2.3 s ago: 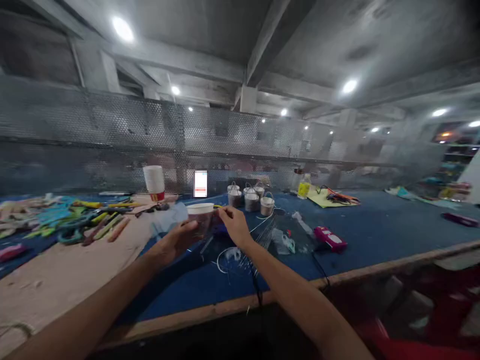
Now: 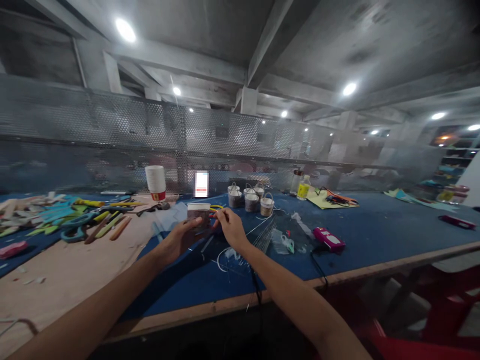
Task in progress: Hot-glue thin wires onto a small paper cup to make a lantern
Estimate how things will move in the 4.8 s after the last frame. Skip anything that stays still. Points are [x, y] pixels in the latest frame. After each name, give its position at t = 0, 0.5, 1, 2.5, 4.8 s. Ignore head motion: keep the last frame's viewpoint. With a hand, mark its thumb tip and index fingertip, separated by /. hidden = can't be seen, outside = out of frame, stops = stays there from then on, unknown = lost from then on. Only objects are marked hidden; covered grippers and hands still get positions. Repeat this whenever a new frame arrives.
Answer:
small brown paper cup with white rim: [199, 217] [195, 214] [191, 213] stops
blue hot glue gun: [217, 230] [217, 230] [221, 230] [216, 219] [213, 218]
left hand: [204, 219]/[211, 214] [201, 217]/[207, 213] [199, 218]/[198, 215] [192, 220]/[196, 215] [193, 220]/[197, 215]
right hand: [218, 210]/[214, 217] [213, 217]/[211, 219] [224, 238]/[230, 228] [207, 222]/[211, 226] [208, 224]/[210, 213]

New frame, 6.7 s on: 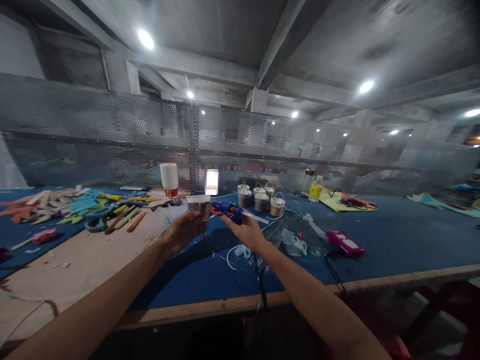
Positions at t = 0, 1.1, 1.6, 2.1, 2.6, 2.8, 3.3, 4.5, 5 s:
small brown paper cup with white rim: [199, 208] [198, 208] [197, 206] [203, 209] [206, 208] [206, 209] [208, 210] [212, 215] [213, 216]
blue hot glue gun: [228, 211] [230, 210] [227, 227] stops
left hand: [202, 214]/[208, 208] [200, 214]/[208, 207] [199, 211]/[204, 208] [211, 216]/[215, 206] [214, 218]/[217, 208] [214, 219]/[218, 207] [216, 219]/[220, 205] [212, 217]/[223, 213] [210, 218]/[222, 216]
right hand: [222, 217]/[223, 210] [223, 215]/[224, 208] [231, 231]/[236, 223] [212, 225]/[217, 214] [214, 219]/[220, 215] [217, 219]/[221, 217] [217, 220]/[221, 218] [227, 212]/[227, 213] [226, 212]/[227, 213]

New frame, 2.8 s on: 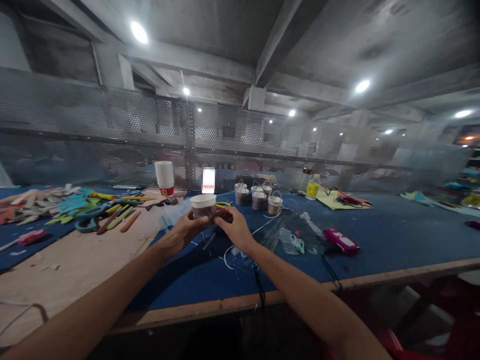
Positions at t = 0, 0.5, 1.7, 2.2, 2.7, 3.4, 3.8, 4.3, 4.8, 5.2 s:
small brown paper cup with white rim: [203, 208] [205, 209] [209, 214] [210, 215] [214, 215] [211, 217] [211, 217] [209, 216] [209, 214] [204, 212]
left hand: [211, 219]/[215, 206] [213, 218]/[218, 204] [209, 216]/[220, 212] [207, 217]/[220, 215] [211, 216]/[219, 212] [218, 220]/[222, 215] [216, 220]/[224, 215] [212, 219]/[220, 215] [211, 217]/[220, 215] [207, 214]/[215, 210]
right hand: [214, 218]/[218, 217] [214, 219]/[219, 217] [224, 211]/[225, 212] [224, 211]/[224, 212] [226, 209]/[227, 211] [221, 214]/[222, 217] [221, 213]/[223, 215] [221, 211]/[223, 214] [219, 213]/[220, 215] [215, 220]/[213, 221]

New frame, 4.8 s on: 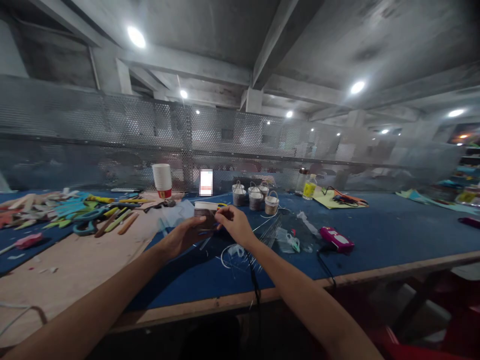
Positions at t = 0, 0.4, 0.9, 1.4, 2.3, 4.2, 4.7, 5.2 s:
small brown paper cup with white rim: [205, 215] [201, 213] [199, 211] [191, 208] [197, 210] stops
blue hot glue gun: [222, 231] [222, 231] [221, 226] [231, 201] [220, 212] [222, 214] stops
left hand: [208, 218]/[216, 215] [204, 215]/[212, 211] [200, 215]/[207, 210] [194, 211]/[199, 206] [207, 218]/[206, 212] [206, 218]/[204, 213] stops
right hand: [216, 214]/[217, 215] [212, 221]/[209, 222] [225, 231]/[230, 223] [230, 206]/[232, 207] [216, 222]/[217, 211] [219, 222]/[220, 216] [220, 220]/[221, 217] unknown

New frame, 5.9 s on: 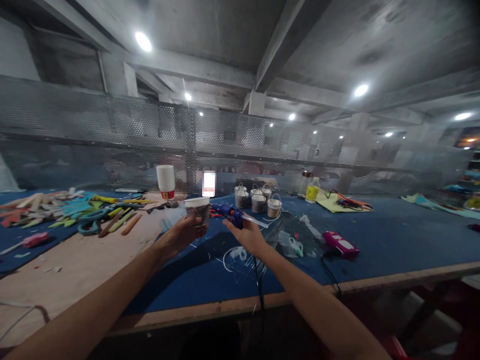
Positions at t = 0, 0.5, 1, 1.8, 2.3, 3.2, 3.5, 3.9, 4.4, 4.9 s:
small brown paper cup with white rim: [197, 211] [198, 211] [199, 212] [202, 210] [205, 213] [208, 215] stops
blue hot glue gun: [229, 214] [227, 214] [224, 223] [222, 230] stops
left hand: [203, 219]/[208, 211] [206, 220]/[210, 213] [203, 216]/[205, 211] [209, 218]/[210, 207] [209, 218]/[214, 210] [209, 219]/[216, 212] [208, 219]/[216, 213] [208, 220]/[216, 214] [210, 220]/[218, 217] [216, 222]/[220, 216]
right hand: [224, 220]/[225, 215] [222, 222]/[223, 219] [230, 229]/[233, 223] [210, 220]/[215, 218] [220, 213]/[222, 213] [224, 210]/[225, 212] [223, 209]/[225, 212] [222, 211]/[224, 213] [223, 211]/[225, 213] [217, 214]/[220, 216]

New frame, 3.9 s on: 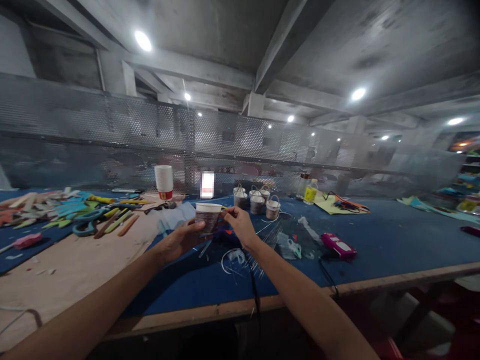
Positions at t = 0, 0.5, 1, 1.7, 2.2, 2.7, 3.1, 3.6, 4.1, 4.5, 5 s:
small brown paper cup with white rim: [208, 218] [209, 219] [208, 220] [208, 219] [202, 216] [199, 212] [196, 210] [197, 210] stops
blue hot glue gun: [223, 230] [223, 230] [223, 230] [223, 230] [223, 230] [222, 231] [223, 225] [226, 211] [222, 217] stops
left hand: [206, 221]/[215, 215] [208, 221]/[216, 218] [215, 224]/[219, 217] [214, 225]/[219, 221] [206, 220]/[212, 214] [198, 218]/[206, 212] [196, 217]/[202, 210] [197, 217]/[201, 212] [200, 218]/[204, 213] stops
right hand: [221, 212]/[223, 215] [222, 213]/[223, 214] [216, 215]/[219, 217] [218, 216]/[220, 217] [215, 220]/[214, 219] [224, 233]/[231, 229] [231, 228]/[234, 223] [222, 217]/[223, 220] [219, 226]/[222, 225] [219, 227]/[220, 221] [219, 226]/[220, 218]

